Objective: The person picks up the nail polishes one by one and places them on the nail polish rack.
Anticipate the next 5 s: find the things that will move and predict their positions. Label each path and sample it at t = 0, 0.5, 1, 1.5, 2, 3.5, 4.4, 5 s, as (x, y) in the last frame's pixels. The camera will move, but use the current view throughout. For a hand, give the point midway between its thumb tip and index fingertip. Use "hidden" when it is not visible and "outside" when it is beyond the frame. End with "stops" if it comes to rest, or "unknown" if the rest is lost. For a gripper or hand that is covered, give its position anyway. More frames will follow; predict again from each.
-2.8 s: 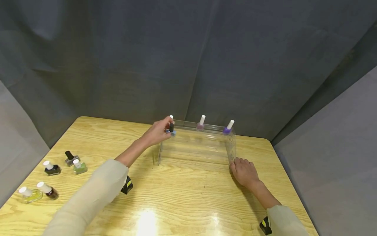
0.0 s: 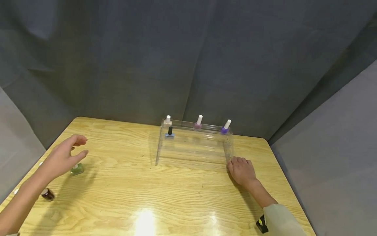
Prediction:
dark red nail polish with white cap: (47, 193) (47, 193) (47, 193) (47, 193) (49, 192) (71, 184) (94, 165) (117, 147)
left hand: (97, 145) (70, 160) (63, 172) (71, 180) (67, 182) (83, 181) (105, 161) (127, 144)

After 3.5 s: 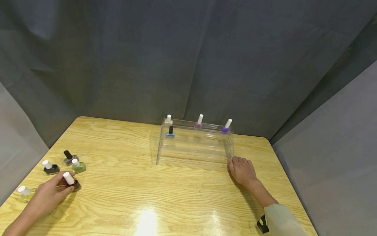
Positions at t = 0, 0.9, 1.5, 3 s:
dark red nail polish with white cap: (72, 182) (95, 164) (118, 146) (182, 135)
left hand: (84, 180) (106, 160) (128, 143) (189, 134)

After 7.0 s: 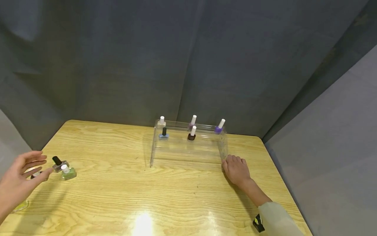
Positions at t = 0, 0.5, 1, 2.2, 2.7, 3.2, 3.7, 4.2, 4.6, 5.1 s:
yellow nail polish with white cap: (20, 205) (20, 205) hidden (23, 195) (31, 182) (52, 169) (77, 155) (105, 145) (128, 143) (154, 140)

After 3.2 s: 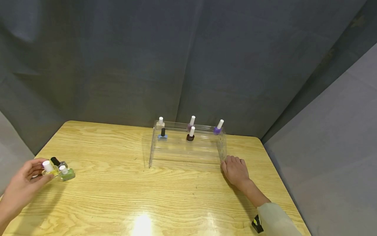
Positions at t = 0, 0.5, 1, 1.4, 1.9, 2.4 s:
yellow nail polish with white cap: (51, 169) (75, 156) (103, 146) (127, 143) (153, 141) hidden
left hand: (62, 167) (84, 153) (112, 143) (135, 141) (161, 139) unknown

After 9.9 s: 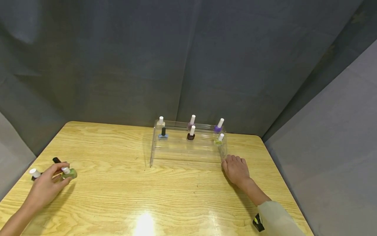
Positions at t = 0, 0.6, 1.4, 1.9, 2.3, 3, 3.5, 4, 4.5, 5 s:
green nail polish with white cap: (69, 173) (69, 173) (90, 167) (116, 155) (136, 146) (159, 141) (164, 141) (163, 144) (164, 146) (164, 147)
left hand: (80, 170) (81, 170) (100, 163) (126, 153) (144, 145) (167, 141) (171, 141) (171, 143) (172, 146) (171, 146)

